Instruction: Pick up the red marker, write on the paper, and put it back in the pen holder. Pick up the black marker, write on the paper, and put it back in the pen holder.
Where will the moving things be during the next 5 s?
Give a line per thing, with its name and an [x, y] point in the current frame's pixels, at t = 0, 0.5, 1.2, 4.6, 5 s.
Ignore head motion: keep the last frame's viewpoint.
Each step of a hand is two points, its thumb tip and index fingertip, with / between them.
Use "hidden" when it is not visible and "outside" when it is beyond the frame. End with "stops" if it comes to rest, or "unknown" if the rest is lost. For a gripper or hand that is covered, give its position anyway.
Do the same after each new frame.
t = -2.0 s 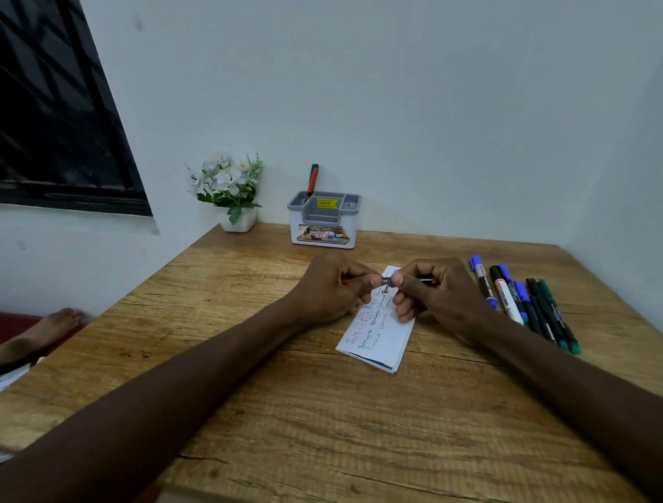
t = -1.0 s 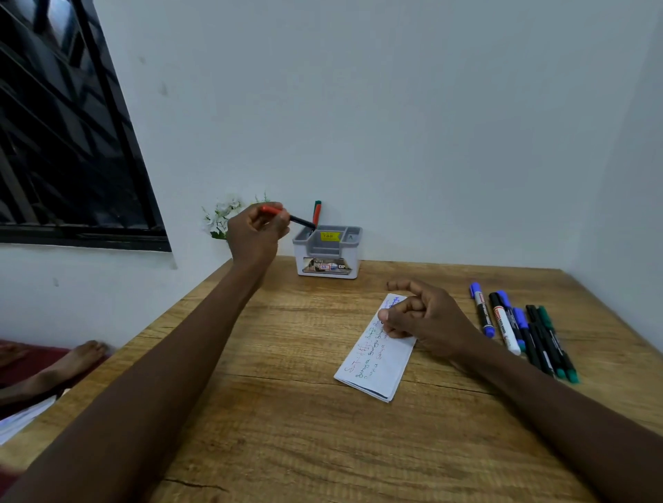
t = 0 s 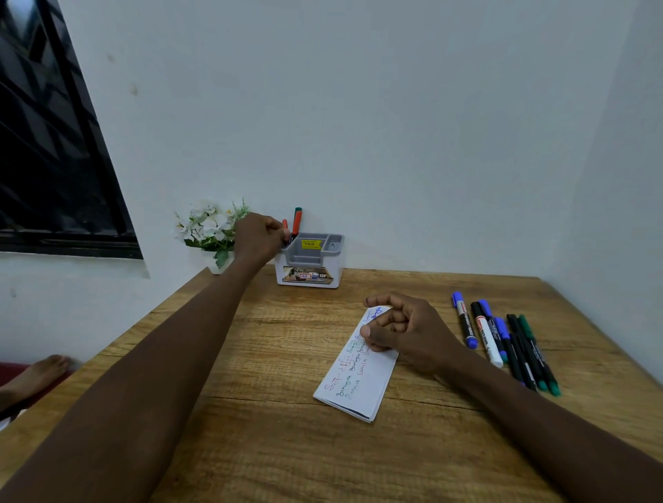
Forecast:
black marker with teal end: [529, 357] [529, 357] [529, 357] hidden [363, 287]
right hand: [365, 332]/[368, 305] [364, 330]/[365, 311] [365, 330]/[365, 317] [365, 336]/[376, 346] [367, 314]/[384, 319]

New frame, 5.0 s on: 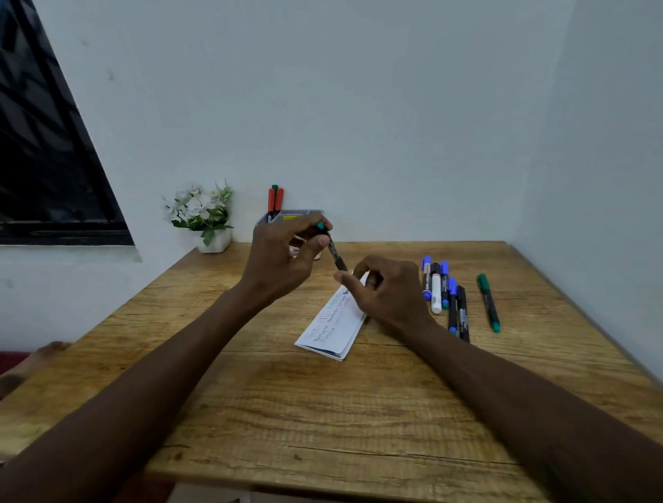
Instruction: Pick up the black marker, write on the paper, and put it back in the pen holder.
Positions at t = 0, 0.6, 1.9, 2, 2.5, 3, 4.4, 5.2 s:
black marker with teal end: [331, 247] [375, 268] [377, 266] [376, 266] [373, 268] [376, 266] [378, 262] [380, 256]
left hand: [322, 234]/[325, 222] [347, 280]/[356, 268] [337, 331]/[321, 298] [337, 333]/[318, 298] [336, 332]/[316, 300] [335, 333]/[317, 300] [336, 331]/[318, 301] [329, 268]/[332, 287]
right hand: [339, 274]/[355, 278] [359, 256]/[355, 273] [357, 285]/[361, 290] [356, 285]/[360, 290] [355, 287]/[358, 294] [356, 285]/[360, 290] [361, 279]/[364, 287] [354, 271]/[364, 267]

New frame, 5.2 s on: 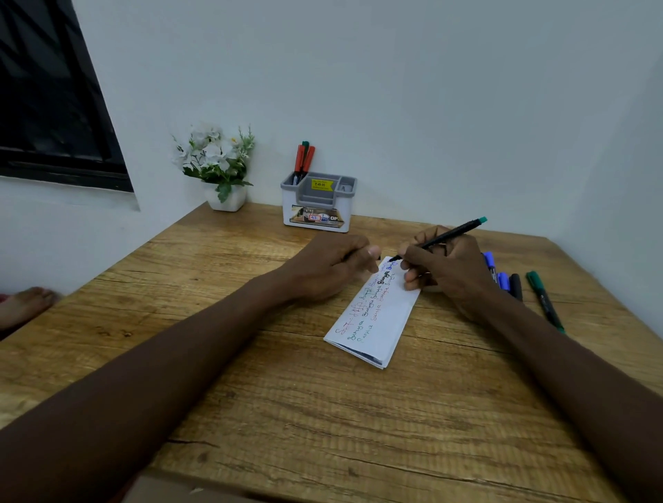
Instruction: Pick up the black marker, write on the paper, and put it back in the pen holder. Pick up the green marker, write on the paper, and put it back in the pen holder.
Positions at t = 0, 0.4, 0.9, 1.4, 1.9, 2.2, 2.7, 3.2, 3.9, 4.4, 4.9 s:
black marker with teal end: [439, 239] [435, 240] [397, 254] [394, 241] [367, 230] [341, 172] [343, 165] [355, 168] stops
green-capped marker: [545, 302] [545, 302] [545, 302] [545, 302] [545, 302] [545, 302] [545, 302] [545, 302] [545, 302] [540, 309] [524, 255]
left hand: [376, 245]/[373, 267] [370, 261]/[376, 253] [371, 255]/[366, 271] [372, 240]/[363, 225] [356, 217]/[355, 221] [327, 157]/[326, 159] [344, 155]/[339, 152] [346, 168]/[345, 169] [532, 263]/[533, 260] [527, 278]/[557, 287] [489, 237]/[511, 237]
right hand: [402, 252]/[412, 249] [431, 231]/[408, 240] [398, 252]/[397, 254] [400, 245]/[398, 237] [388, 258]/[392, 233] [384, 274]/[387, 255] [382, 275]/[384, 259] [379, 278]/[376, 259] [390, 278]/[394, 276] [425, 291]/[421, 277] [387, 275]/[392, 272]

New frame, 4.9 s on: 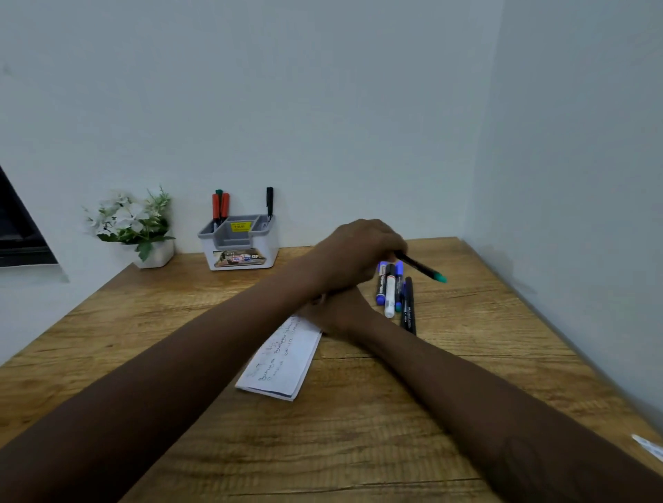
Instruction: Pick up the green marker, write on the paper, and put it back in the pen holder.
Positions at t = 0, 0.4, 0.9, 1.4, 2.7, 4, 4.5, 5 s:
green-capped marker: [411, 262] [310, 262] [323, 278] [346, 263] [332, 274] [333, 269] [335, 266] [340, 258]
left hand: [381, 252]/[399, 249] [286, 269]/[291, 274] [295, 276]/[289, 300] [279, 286]/[258, 301] [285, 339]/[265, 314] [285, 337]/[264, 314] [284, 340]/[263, 314] [285, 294]/[275, 315]
right hand: [295, 305]/[304, 299] [299, 288]/[295, 283] [301, 255]/[300, 303] [317, 253]/[312, 277] [313, 294]/[314, 301] [314, 288]/[318, 295] [315, 286]/[319, 295] [316, 281]/[319, 280]

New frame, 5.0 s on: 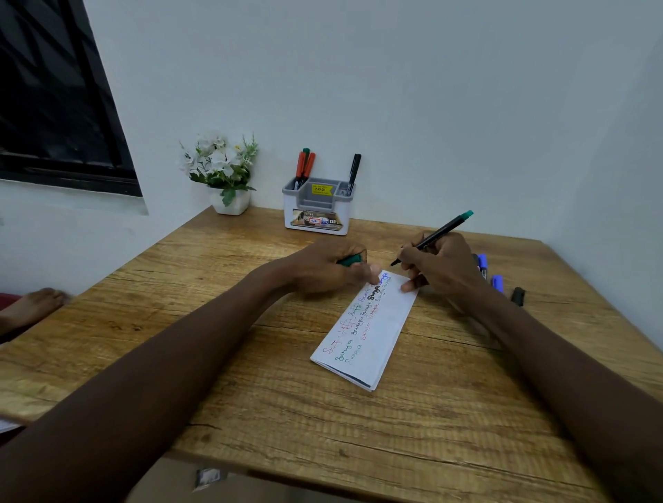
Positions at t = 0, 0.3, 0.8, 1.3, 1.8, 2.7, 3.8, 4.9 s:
green-capped marker: [433, 238] [426, 239] [415, 243] [386, 257] [380, 239] [336, 174] [353, 173] [353, 173]
left hand: [377, 263]/[360, 281] [363, 240]/[363, 259] [371, 265]/[371, 250] [369, 256]/[371, 248] [368, 234]/[360, 217] [339, 174]/[332, 174] [348, 176]/[348, 174] [473, 247]/[474, 240]
right hand: [403, 256]/[406, 256] [395, 248]/[404, 250] [417, 235]/[411, 244] [389, 260]/[388, 259] [386, 243]/[387, 239] [374, 271]/[377, 260] [374, 271]/[376, 261] [378, 275]/[380, 269]

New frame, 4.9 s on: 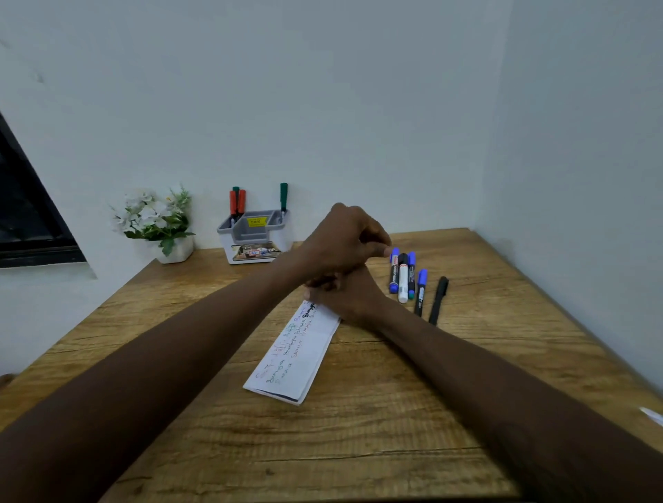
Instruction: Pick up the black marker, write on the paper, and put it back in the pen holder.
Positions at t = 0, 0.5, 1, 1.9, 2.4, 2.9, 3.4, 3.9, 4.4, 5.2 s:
black marker with teal end: [438, 302] [439, 295] [440, 286] [338, 263] [358, 263] [317, 284] [304, 300] [303, 300] [304, 297] [304, 293]
folded white paper with writing: [294, 355] [294, 355] [294, 355] [294, 355] [296, 348] [284, 326] stops

